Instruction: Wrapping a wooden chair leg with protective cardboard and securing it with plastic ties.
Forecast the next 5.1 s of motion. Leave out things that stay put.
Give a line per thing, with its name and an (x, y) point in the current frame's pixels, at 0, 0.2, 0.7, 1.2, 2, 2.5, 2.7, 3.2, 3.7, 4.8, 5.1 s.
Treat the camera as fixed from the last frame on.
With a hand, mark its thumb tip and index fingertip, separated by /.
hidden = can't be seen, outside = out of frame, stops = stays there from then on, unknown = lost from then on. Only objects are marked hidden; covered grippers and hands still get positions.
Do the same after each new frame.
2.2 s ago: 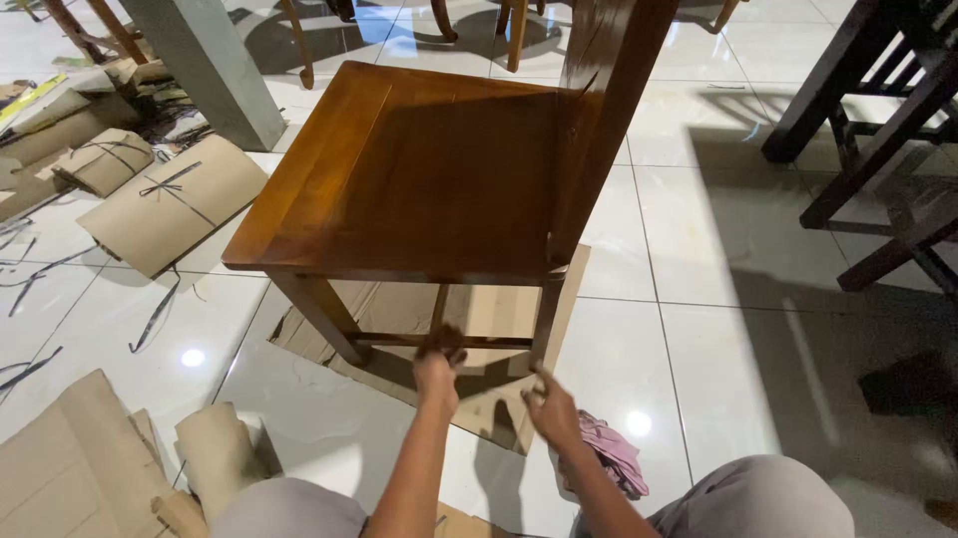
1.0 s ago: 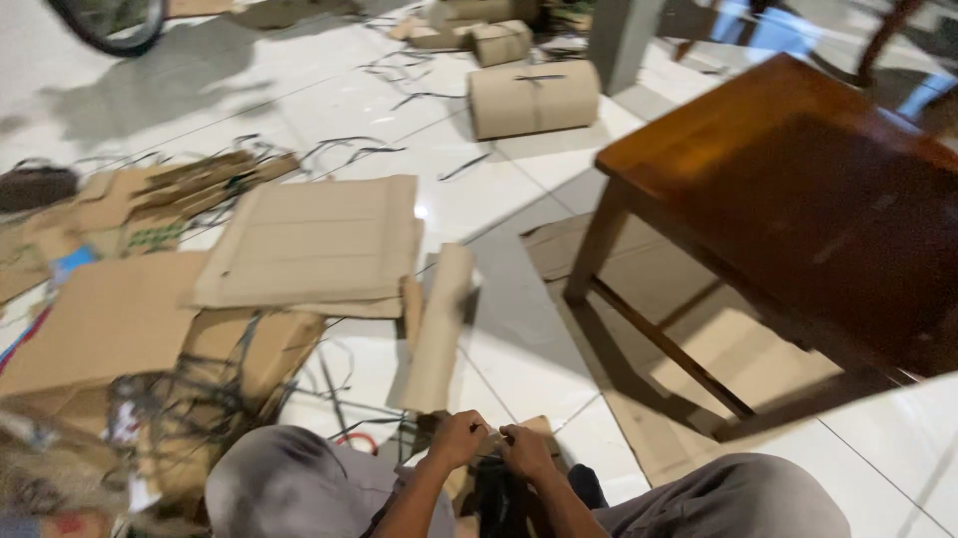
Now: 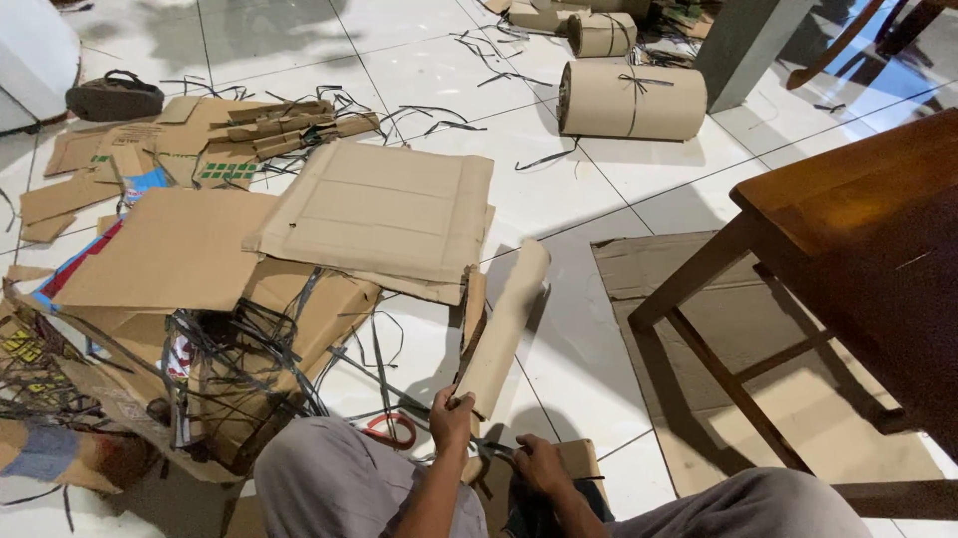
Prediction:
curled cardboard sheet: (504, 329) (499, 331) (505, 338) (600, 332) (711, 406) (826, 493) (881, 529) (940, 518) outside outside outside
left hand: (469, 396)/(458, 387) (458, 397)/(454, 387) (453, 383)/(448, 388) (495, 394)/(499, 392) (646, 428)/(638, 400) (818, 525)/(797, 467) outside/(870, 510) outside/(857, 523) outside/(879, 484) (912, 492)/(911, 499) (951, 507)/(926, 510)
right hand: (517, 455)/(520, 440) (517, 453)/(521, 439) (522, 453)/(525, 439) (591, 388)/(568, 388) (711, 453)/(710, 427) (814, 523)/(812, 500) outside (907, 537)/(947, 530) (952, 493)/outside (932, 485)/outside (939, 487)/outside

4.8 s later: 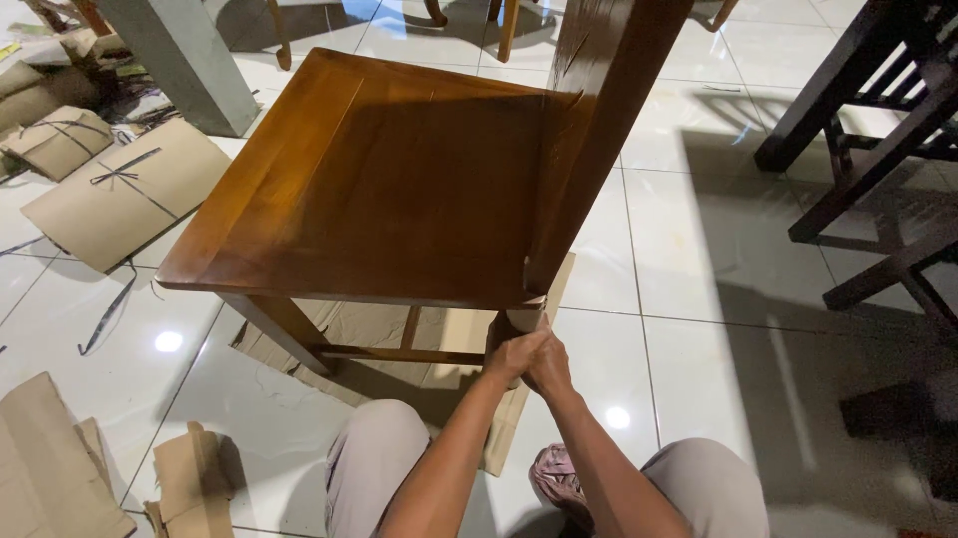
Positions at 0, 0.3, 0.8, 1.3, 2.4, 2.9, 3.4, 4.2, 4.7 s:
curled cardboard sheet: (524, 320) (525, 318) (526, 320) (526, 326) (525, 344) (521, 357) (515, 385) (515, 385) hidden
left hand: (532, 343)/(543, 339) (546, 337)/(550, 341) (547, 333)/(533, 348) (543, 339)/(523, 351) (503, 364)/(498, 368) (489, 380)/(488, 377) (447, 414)/(443, 423) outside outside
right hand: (516, 348)/(530, 315) (520, 345)/(527, 316) (521, 347)/(529, 324) (519, 357)/(535, 327) (509, 372)/(543, 334) (496, 397)/(555, 350) (482, 509)/(506, 493) outside outside

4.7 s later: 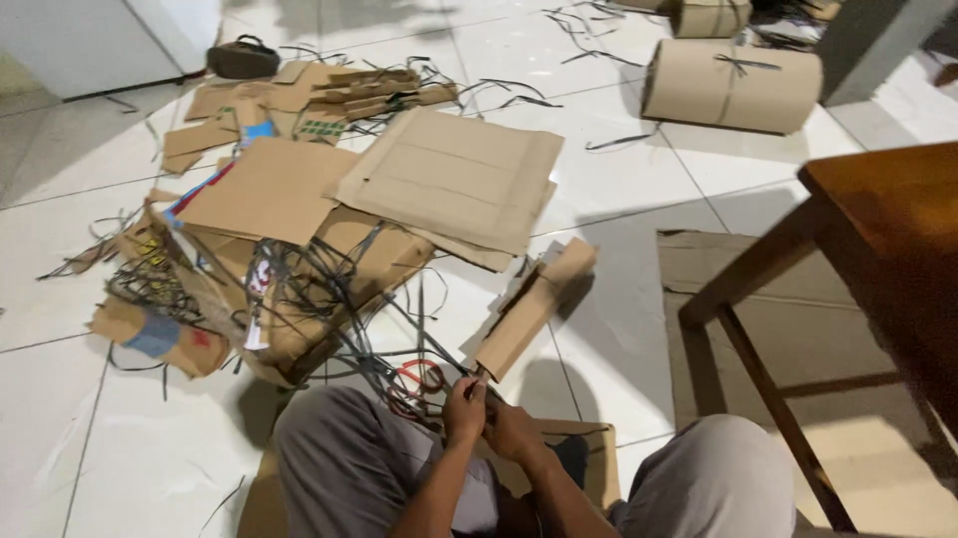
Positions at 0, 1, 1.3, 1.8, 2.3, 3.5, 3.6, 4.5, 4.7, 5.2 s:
tangled bunch of black plastic ties: (329, 299) (314, 298) (307, 303) (297, 294) (284, 293) (291, 293) (287, 291) (265, 294) stops
left hand: (480, 385)/(477, 382) (462, 388)/(462, 379) (482, 410)/(485, 405) (459, 389)/(463, 393) (486, 418)/(483, 420) (424, 376)/(430, 377) (406, 369)/(417, 376) (445, 419)/(451, 418) (398, 373)/(401, 370) (410, 386)/(416, 389)
right hand: (484, 426)/(483, 409) (483, 375)/(494, 379) (481, 350)/(468, 346) (522, 322)/(525, 321) (466, 334)/(462, 335) (429, 396)/(430, 393) (432, 412)/(439, 412) (417, 353)/(423, 373) (429, 394)/(446, 402) (419, 375)/(435, 386)

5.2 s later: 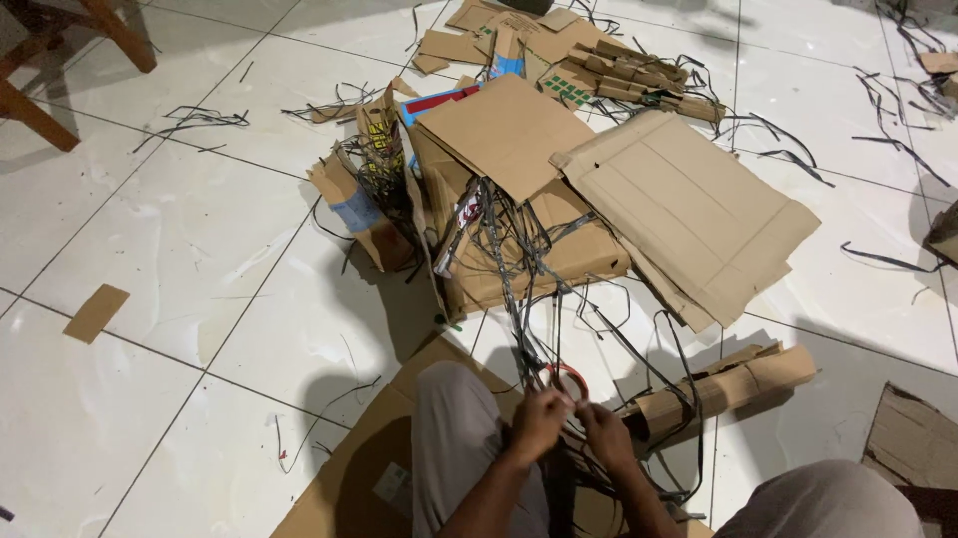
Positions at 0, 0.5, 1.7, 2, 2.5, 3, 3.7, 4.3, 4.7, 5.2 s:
narrow printed cardboard strip: (461, 224) (461, 224) (461, 224) (465, 225) (556, 304) (630, 381) (654, 418) (716, 438) (732, 424) (689, 373)
tangled bunch of black plastic ties: (516, 257) (513, 261) (521, 249) (519, 248) (546, 245) (599, 276) (604, 310) (614, 322) (612, 324) (615, 299)
left hand: (566, 403)/(568, 408) (576, 462)/(578, 468) (494, 290)/(484, 262) (472, 279)/(475, 277) (579, 379)/(571, 355) (621, 492)/(625, 492) (603, 387)/(595, 390) (617, 402)/(617, 387) (595, 374)/(595, 381) (629, 425)/(604, 382)
right hand: (583, 401)/(580, 414) (615, 361)/(601, 369) (583, 453)/(596, 433) (602, 466)/(616, 452) (609, 433)/(614, 432) (619, 435)/(626, 424) (657, 506)/(657, 479) (678, 523)/(682, 495) (698, 502)/(679, 481) (680, 464)/(667, 458)

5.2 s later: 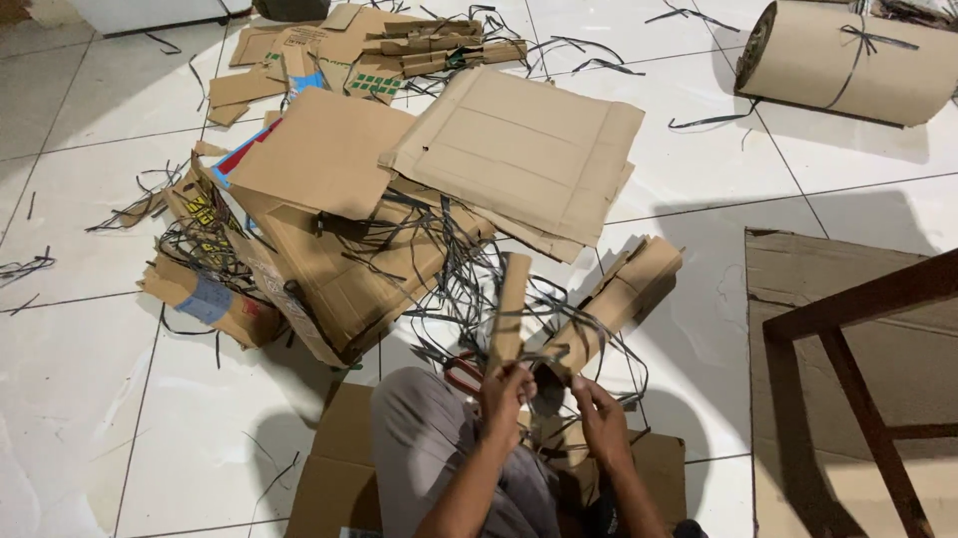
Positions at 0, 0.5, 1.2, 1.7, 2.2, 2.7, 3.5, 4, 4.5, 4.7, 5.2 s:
stack of folded cardboard pieces: (614, 303) (614, 303) (586, 299) (591, 306) (564, 295) (592, 276) stops
black plastic tie: (557, 359) (599, 403) (654, 382) (654, 395) (712, 409) (782, 499) outside outside outside outside outside
left hand: (528, 371)/(497, 342) (567, 413)/(565, 407) (526, 397)/(540, 361) (589, 381)/(594, 372) (551, 355)/(547, 338) (790, 477)/(798, 496) outside outside outside outside outside
right hand: (577, 383)/(574, 380) (636, 369)/(621, 373) (656, 400)/(643, 400) (639, 400)/(624, 403) (730, 431)/(706, 415) (781, 513)/(761, 495) outside outside outside outside outside

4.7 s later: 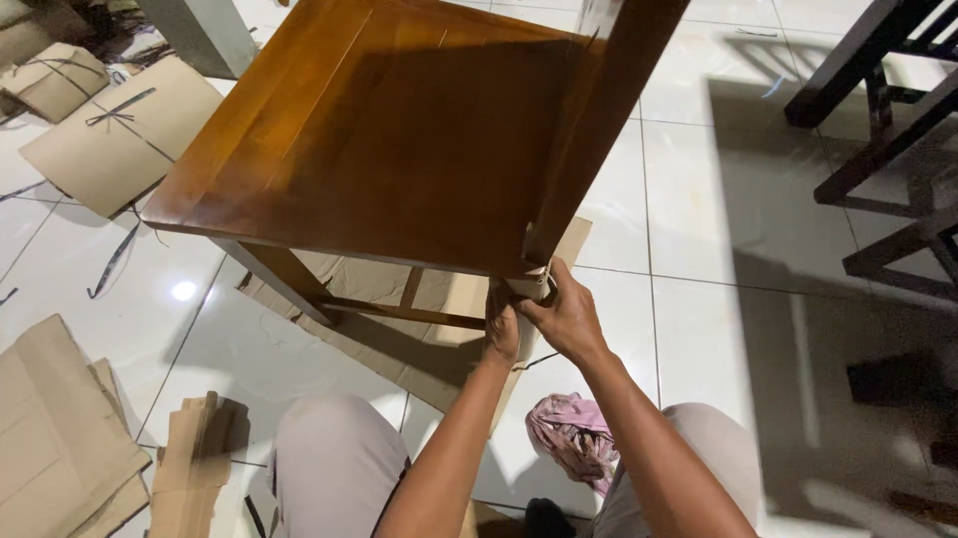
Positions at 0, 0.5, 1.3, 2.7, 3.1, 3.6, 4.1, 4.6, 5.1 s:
curled cardboard sheet: (528, 299) (522, 303) (521, 310) (517, 309) (517, 304) (522, 306) (520, 308) (521, 310) (514, 316)
black plastic tie: (539, 359) (529, 376) (523, 374) (522, 338) (523, 337) (517, 337) (505, 354) (512, 336) (527, 333)
left hand: (523, 292)/(509, 270) (488, 268)/(489, 261) (491, 307)/(489, 302) (493, 326)/(498, 333) (508, 323)/(507, 327) (510, 325)/(514, 331) (508, 334)/(511, 345) (507, 345)/(514, 343) (539, 364)/(536, 353)
right hand: (520, 309)/(533, 269) (525, 315)/(526, 267) (511, 318)/(527, 288) (520, 314)/(532, 299) (521, 314)/(534, 304) (521, 347)/(515, 348) (513, 392)/(506, 385) (523, 324)/(524, 322) (512, 331)/(514, 331)

